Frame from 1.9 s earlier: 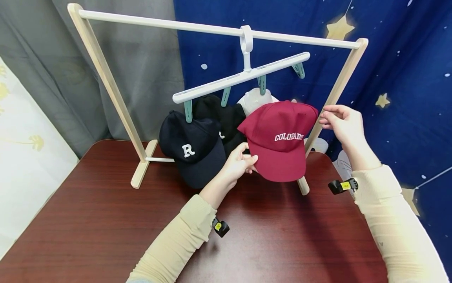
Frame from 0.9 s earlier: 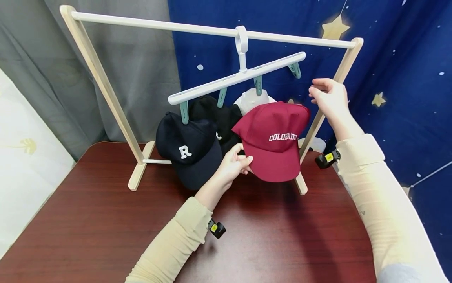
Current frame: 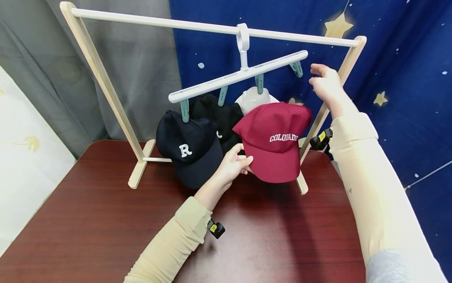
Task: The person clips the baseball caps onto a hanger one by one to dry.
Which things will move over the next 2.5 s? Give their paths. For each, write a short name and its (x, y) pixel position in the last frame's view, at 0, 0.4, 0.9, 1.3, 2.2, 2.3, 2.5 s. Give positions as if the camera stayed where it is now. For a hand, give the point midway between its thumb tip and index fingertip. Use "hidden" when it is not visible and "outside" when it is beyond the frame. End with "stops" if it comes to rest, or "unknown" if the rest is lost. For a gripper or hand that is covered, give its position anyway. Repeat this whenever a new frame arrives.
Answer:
right hand: (308, 70) (305, 69) (302, 67) (298, 68) (293, 67) (293, 66) unknown

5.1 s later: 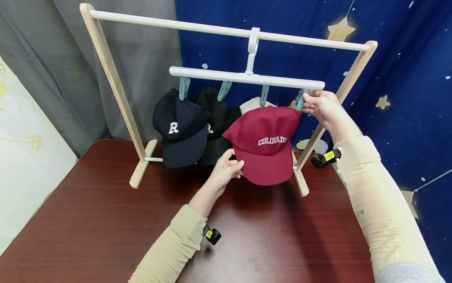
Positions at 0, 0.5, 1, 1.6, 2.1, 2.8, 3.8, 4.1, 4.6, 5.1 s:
maroon Colorado baseball cap: (264, 143) (259, 144) (258, 143) (259, 143) (262, 143) (268, 146) (277, 139) stops
left hand: (239, 160) (236, 160) (235, 159) (235, 159) (240, 160) (246, 166) (248, 169) (244, 170) (239, 174) (227, 179)
right hand: (300, 94) (300, 93) (300, 95) (301, 95) (300, 97) (302, 98) (304, 104) (303, 105) (306, 112) (307, 126)

